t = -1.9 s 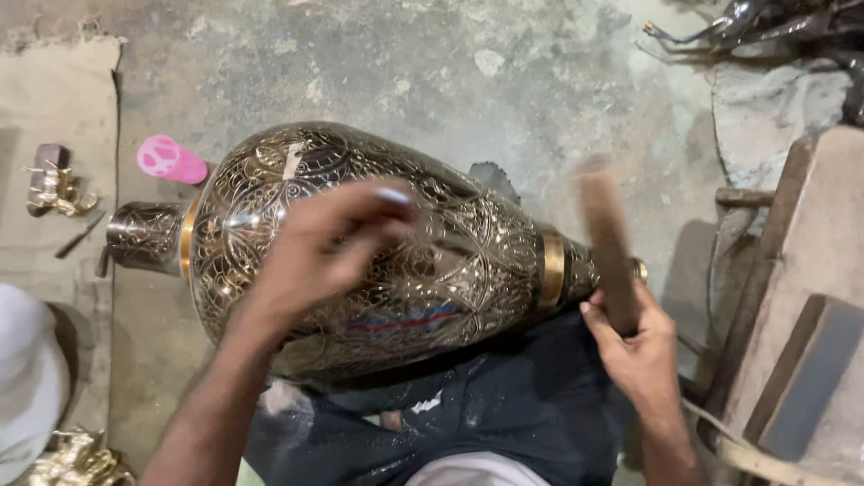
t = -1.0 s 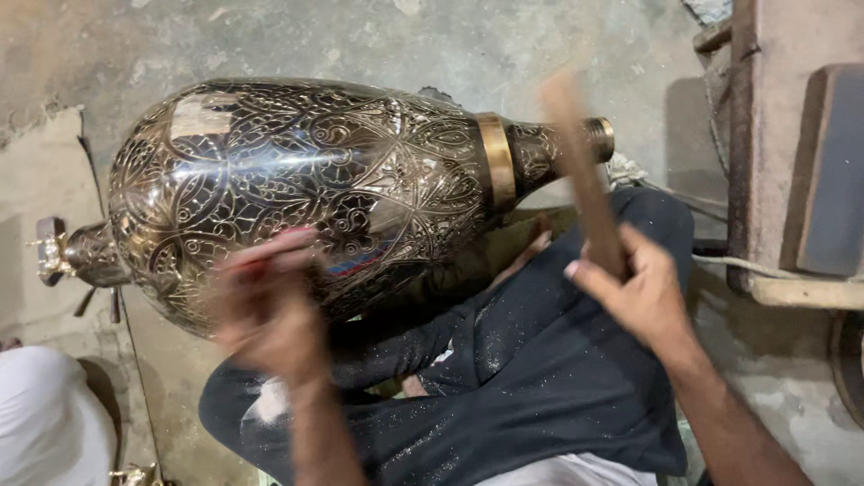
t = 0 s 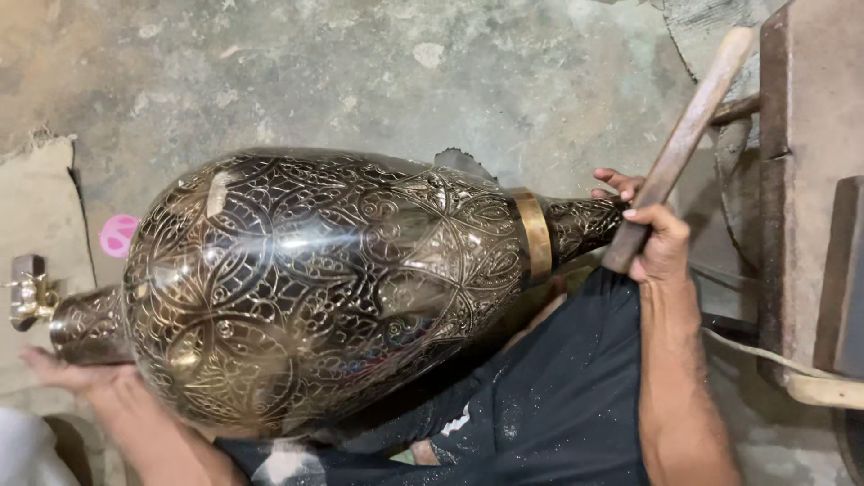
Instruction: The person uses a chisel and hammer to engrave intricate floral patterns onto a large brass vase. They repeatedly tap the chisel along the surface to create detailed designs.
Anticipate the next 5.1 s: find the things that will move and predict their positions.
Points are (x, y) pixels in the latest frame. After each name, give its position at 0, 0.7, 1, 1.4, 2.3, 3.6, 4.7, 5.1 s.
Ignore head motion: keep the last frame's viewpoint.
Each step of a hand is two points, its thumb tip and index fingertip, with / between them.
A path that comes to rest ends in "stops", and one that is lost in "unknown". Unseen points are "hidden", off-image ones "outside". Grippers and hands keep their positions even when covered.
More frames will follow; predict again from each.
small red-wrapped metal chisel: (76, 390) (104, 423) (353, 332) (431, 295) (445, 297) (457, 290) (450, 288) (450, 287)
flat wooden mallet stick: (679, 151) (758, 224) (637, 271) (570, 294) (548, 237) (551, 261) (517, 244) (509, 266)
left hand: outside/(21, 285) (122, 444)/(106, 433) (380, 331)/(362, 306) (445, 292)/(438, 270) (446, 299)/(443, 271) (443, 305)/(457, 274) (455, 293)/(449, 265) (445, 295)/(444, 282)
right hand: (635, 216)/(623, 199) (673, 313)/(681, 291) (622, 355)/(630, 338) (599, 362)/(610, 327) (630, 311)/(618, 275) (643, 279)/(627, 257) (614, 259)/(618, 242) (620, 260)/(613, 238)

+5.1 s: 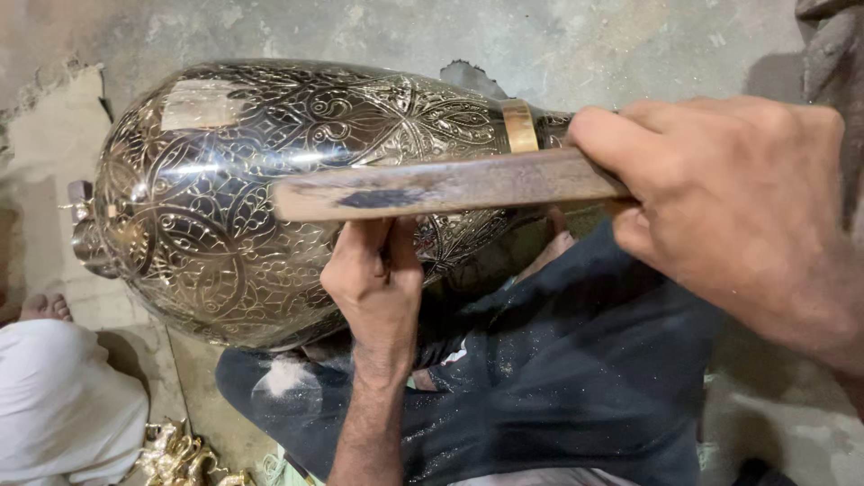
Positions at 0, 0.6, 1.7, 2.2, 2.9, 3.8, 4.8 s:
small red-wrapped metal chisel: (391, 209) (388, 207) hidden (394, 206) (393, 202) (323, 202) (345, 201)
flat wooden mallet stick: (459, 185) (451, 162) (444, 173) (429, 155) (518, 89) (542, 109) (449, 141)
left hand: (393, 219)/(389, 204) (391, 213)/(374, 177) (385, 222)/(374, 174) (391, 218)/(379, 177) (394, 216)/(381, 177) (358, 206)/(329, 180) (365, 205)/(337, 191)
right hand: (593, 178)/(585, 149) (576, 188)/(574, 158) (550, 194)/(558, 165) (543, 183)/(553, 159) (533, 184)/(536, 156) (608, 191)/(625, 128) (580, 185)/(561, 170)

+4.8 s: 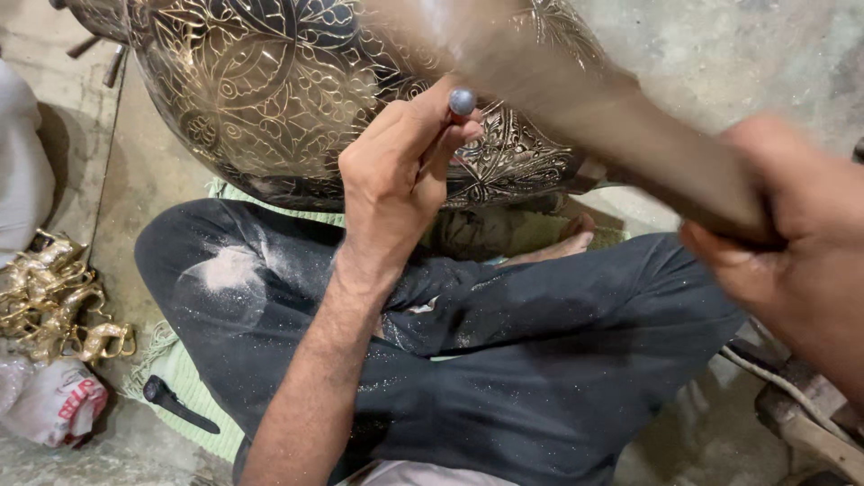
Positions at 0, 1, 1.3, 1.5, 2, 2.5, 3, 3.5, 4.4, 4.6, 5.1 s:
small red-wrapped metal chisel: (458, 112) (466, 117) (470, 117) (474, 118) (478, 129) (488, 138) (498, 148) (501, 161) (503, 185) (511, 180) (532, 169)
flat wooden mallet stick: (587, 108) (548, 107) (640, 99) (603, 98) (708, 109) (545, 148) (645, 139) (563, 151) (722, 220) (643, 172) (604, 232)
left hand: (472, 127)/(460, 96) (470, 123)/(473, 94) (472, 130)/(472, 91) (472, 129)/(478, 95) (452, 144)/(481, 97) (454, 148)/(496, 109) (472, 163)/(510, 122) (479, 175)/(512, 138) (480, 185)/(516, 167) (437, 126)/(487, 78) (501, 176)/(552, 165)
right hand: (696, 215)/(693, 190) (661, 201)/(686, 167) (627, 207)/(662, 184) (623, 198)/(662, 180) (615, 216)/(641, 208) (616, 233)/(647, 224) (625, 224)/(650, 227) (627, 224)/(640, 206) (616, 236)/(638, 208) (622, 249)/(661, 226) (562, 322)/(593, 280)

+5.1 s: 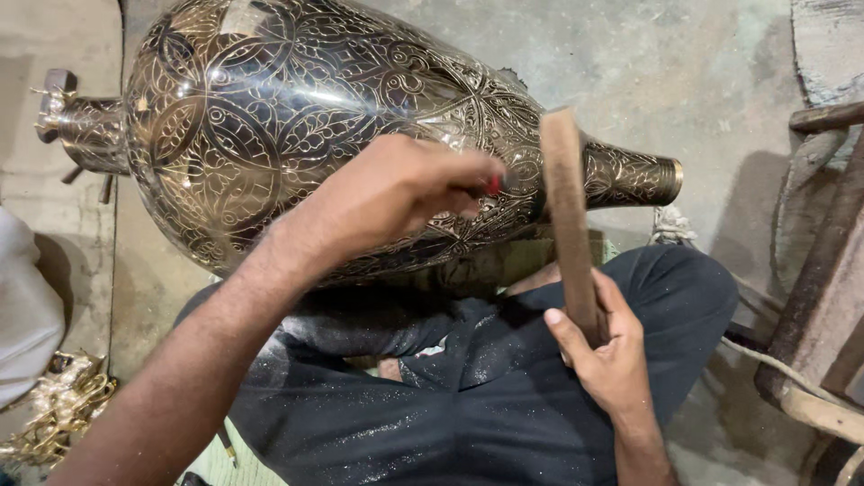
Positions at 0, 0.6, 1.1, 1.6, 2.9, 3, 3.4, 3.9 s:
small red-wrapped metal chisel: (489, 185) (495, 207) (494, 212) (498, 220) (493, 226) (496, 223) (496, 221) (500, 218)
flat wooden mallet stick: (571, 227) (563, 219) (568, 222) (698, 241) (568, 231) (581, 221) (570, 241) (565, 240)
left hand: (464, 196)/(504, 179) (477, 211)/(507, 193) (472, 211)/(508, 198) (476, 222)/(503, 205) (479, 223)/(507, 214) (473, 234)/(498, 216) (475, 222)/(499, 215) (483, 222)/(512, 207)
right hand: (552, 315)/(572, 272) (564, 303)/(574, 285) (581, 289)/(591, 281) (563, 285)/(577, 281) (568, 298)/(577, 281) (568, 301)/(576, 288) (556, 304)/(570, 299) (555, 311)/(572, 288)

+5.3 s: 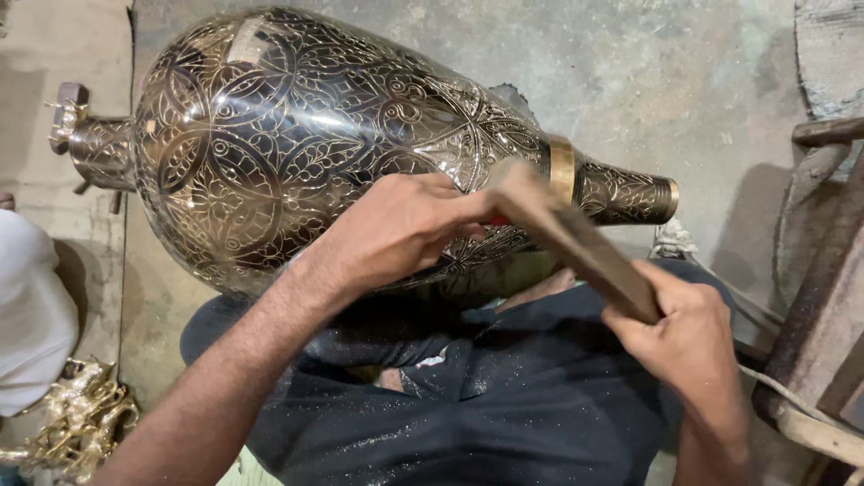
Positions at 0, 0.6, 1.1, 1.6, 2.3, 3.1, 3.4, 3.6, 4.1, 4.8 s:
small red-wrapped metal chisel: (495, 219) (497, 218) (500, 225) (503, 233) (501, 238) (497, 230) (469, 212) (165, 173) (107, 342) (529, 193)
flat wooden mallet stick: (576, 243) (757, 249) (562, 253) (587, 243) (589, 257) (549, 248) (592, 256) (733, 298) (478, 306) (609, 264)
left hand: (481, 227)/(506, 202) (477, 219)/(505, 206) (483, 233)/(508, 212) (482, 233)/(503, 219) (479, 239)/(507, 221) (480, 244)/(496, 225) (443, 211)/(497, 199) (189, 205)/(173, 184) (118, 339)/(106, 337) (517, 211)/(545, 170)
right hand: (603, 299)/(614, 278) (595, 290)/(609, 282) (584, 299)/(596, 281) (581, 294)/(593, 291) (573, 298)/(588, 296) (569, 318)/(575, 295) (597, 320)/(609, 309) (631, 324)/(652, 321) (485, 383)/(496, 362) (595, 348)/(600, 321)

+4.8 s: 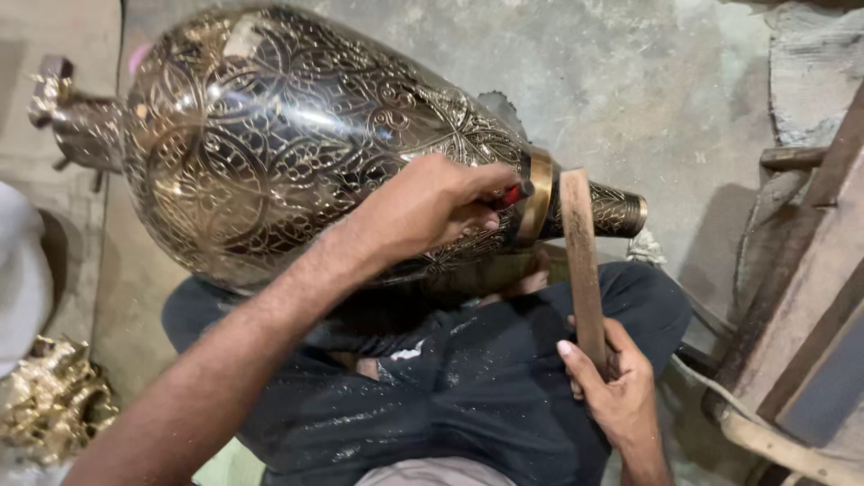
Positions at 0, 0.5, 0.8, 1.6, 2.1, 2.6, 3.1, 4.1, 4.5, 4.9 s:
small red-wrapped metal chisel: (509, 196) (513, 197) (512, 191) (512, 192) (516, 199) (521, 197) (517, 193) (523, 205) stops
flat wooden mallet stick: (583, 270) (573, 239) (594, 201) (677, 218) (617, 244) (561, 238) (688, 189) (631, 212) (609, 213) (618, 217)
left hand: (497, 212)/(525, 175) (496, 206)/(525, 180) (488, 199)/(519, 169) (493, 208)/(518, 175) (477, 201)/(515, 184) (500, 202)/(527, 180) (502, 205)/(517, 176) (492, 218)/(520, 188) (504, 220)/(525, 191) (509, 222)/(531, 192)
right hand: (563, 348)/(571, 324) (584, 313)/(597, 276) (603, 282)/(626, 250) (605, 289)/(619, 268) (612, 289)/(623, 275) (586, 305)/(597, 260) (596, 271)/(611, 265) (597, 270)/(617, 265) (593, 277)/(610, 268) (594, 278)/(611, 270)

